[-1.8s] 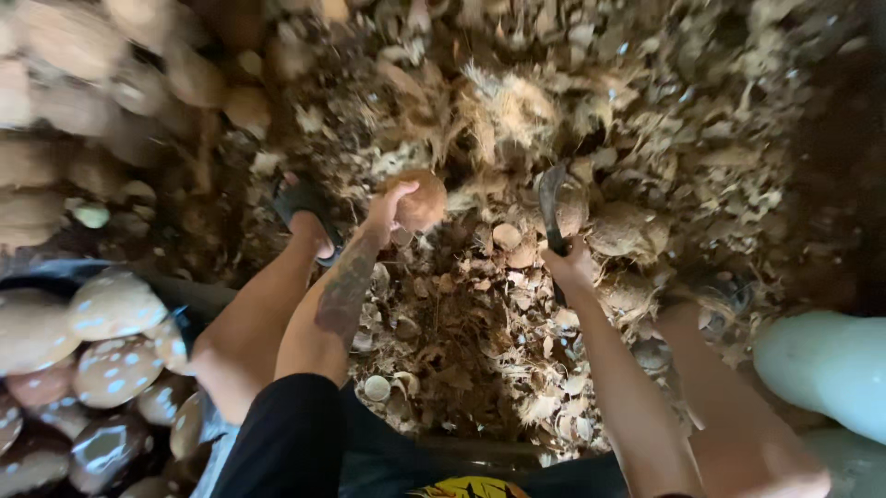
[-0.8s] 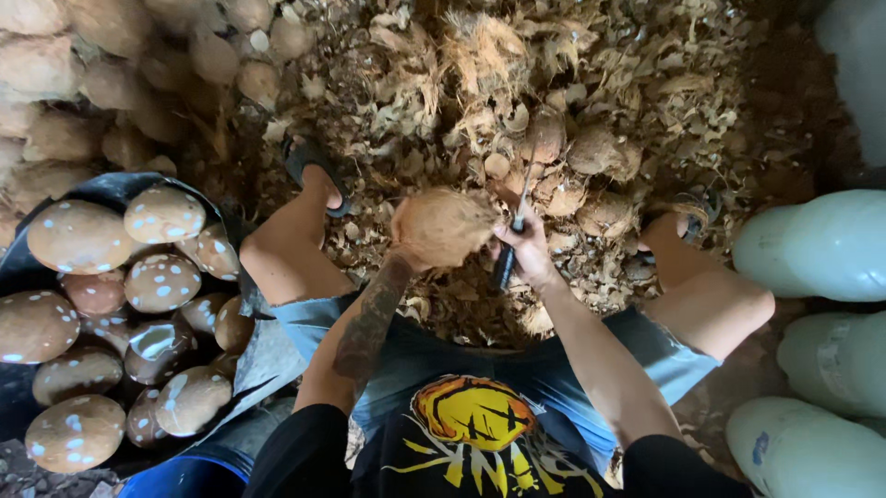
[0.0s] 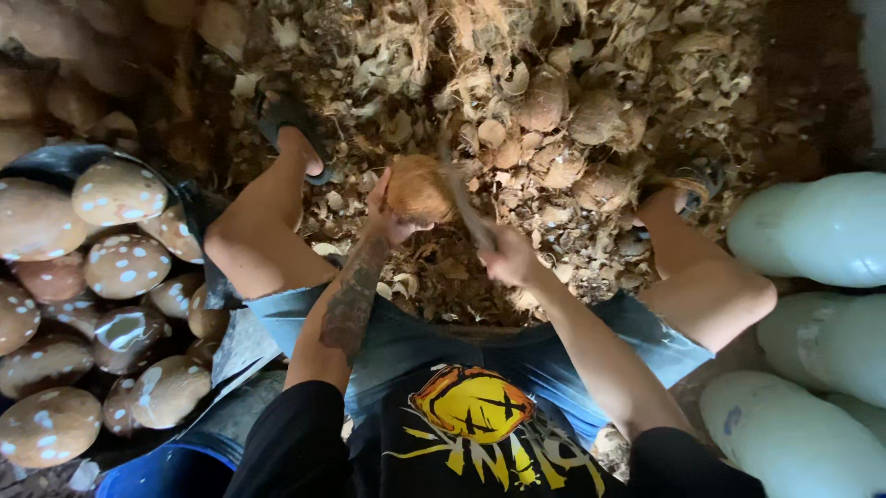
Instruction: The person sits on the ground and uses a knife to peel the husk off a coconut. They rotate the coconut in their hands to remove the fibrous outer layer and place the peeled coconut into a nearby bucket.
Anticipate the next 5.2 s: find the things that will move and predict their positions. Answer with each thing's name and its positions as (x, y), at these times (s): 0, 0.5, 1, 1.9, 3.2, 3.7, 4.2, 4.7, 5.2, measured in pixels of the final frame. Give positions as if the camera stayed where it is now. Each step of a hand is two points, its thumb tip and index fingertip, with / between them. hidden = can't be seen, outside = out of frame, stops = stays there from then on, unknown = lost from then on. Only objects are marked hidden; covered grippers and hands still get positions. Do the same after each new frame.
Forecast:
brown fibrous coconut: (418, 191) (420, 197) (414, 181) (401, 183) (437, 229) (458, 231) (480, 223) (429, 198) (405, 184)
curved knife with black handle: (468, 208) (473, 231) (491, 230) (476, 192) hidden hidden (456, 183) stops
tuft of coconut husk fibers: hidden hidden hidden (439, 155) (469, 194) (488, 183) (513, 156) (664, 145) (524, 60)
left hand: (389, 161)/(429, 173) (388, 157)/(425, 166) (373, 170)/(416, 164) (391, 214)/(393, 182) (433, 221)/(461, 213) (459, 241)/(490, 195) (465, 210)/(483, 194) (424, 218)/(416, 180) (373, 175)/(402, 167)
right hand: (479, 252)/(473, 240) (476, 261)/(471, 254) (476, 253)/(472, 260) (459, 213)/(481, 213) (507, 156)/(485, 213) (535, 116)/(508, 176) (631, 119)/(587, 139) (780, 140)/(773, 149) (544, 84)/(565, 68)

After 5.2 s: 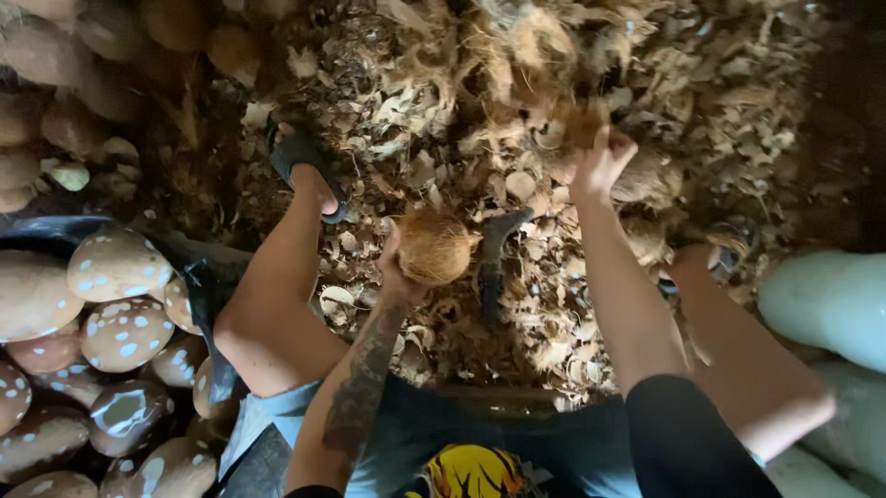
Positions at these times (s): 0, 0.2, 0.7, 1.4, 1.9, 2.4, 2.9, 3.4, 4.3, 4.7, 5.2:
brown fibrous coconut: (433, 248) (436, 244) (438, 244) (433, 255) (419, 238) (414, 249) (445, 282) (435, 263) (445, 272) (444, 265) (444, 272)
curved knife with black handle: (491, 256) (491, 256) (491, 256) (491, 256) (491, 256) (519, 281) (636, 350) (511, 361) (620, 421) (556, 345) (528, 379)
tuft of coconut husk fibers: (572, 127) (533, 71) (471, 46) (467, 48) (467, 48) (467, 48) hidden hidden hidden hidden hidden
left hand: (400, 240)/(429, 227) (401, 235)/(433, 220) (415, 228)/(440, 213) (400, 234)/(427, 221) (374, 223)/(408, 202) (361, 214)/(398, 209) (418, 245)/(446, 257) (404, 243)/(442, 228) (421, 247)/(447, 245) (408, 248)/(446, 240) (422, 243)/(449, 237)
right hand: (586, 144)/(609, 128) (572, 85)/(580, 91) (501, 67)/(542, 60) (391, 119)/(434, 112) (477, 230)/(489, 238) (492, 292)/(505, 288) (552, 316)/(561, 298) (505, 369)/(492, 355) (507, 373)/(513, 361) (514, 332)/(512, 331) (505, 376)/(492, 353)

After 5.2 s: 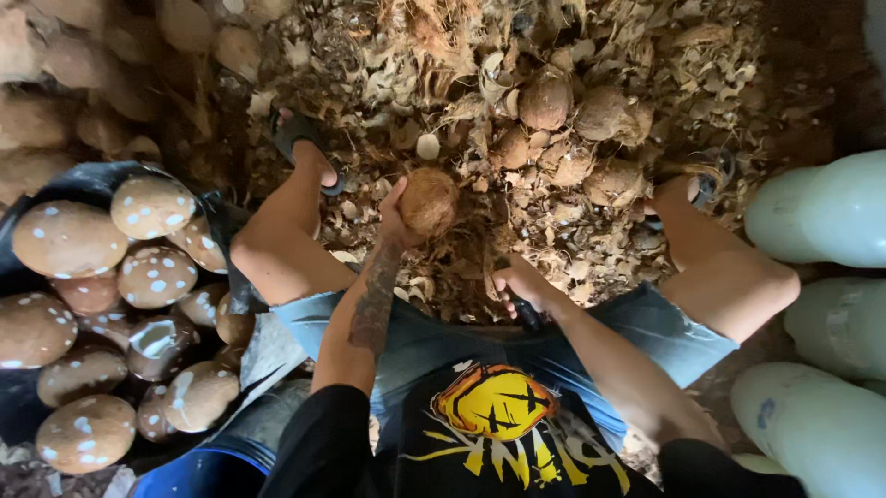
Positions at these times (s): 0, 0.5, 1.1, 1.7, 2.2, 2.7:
curved knife with black handle: (498, 256) (497, 249) (508, 241) (509, 238) (492, 242) (519, 259)
right hand: (491, 290)/(479, 274) (490, 287)/(480, 271) (499, 288)/(496, 287) (495, 281)/(491, 278) (494, 296)/(484, 286) (487, 286)/(489, 287)

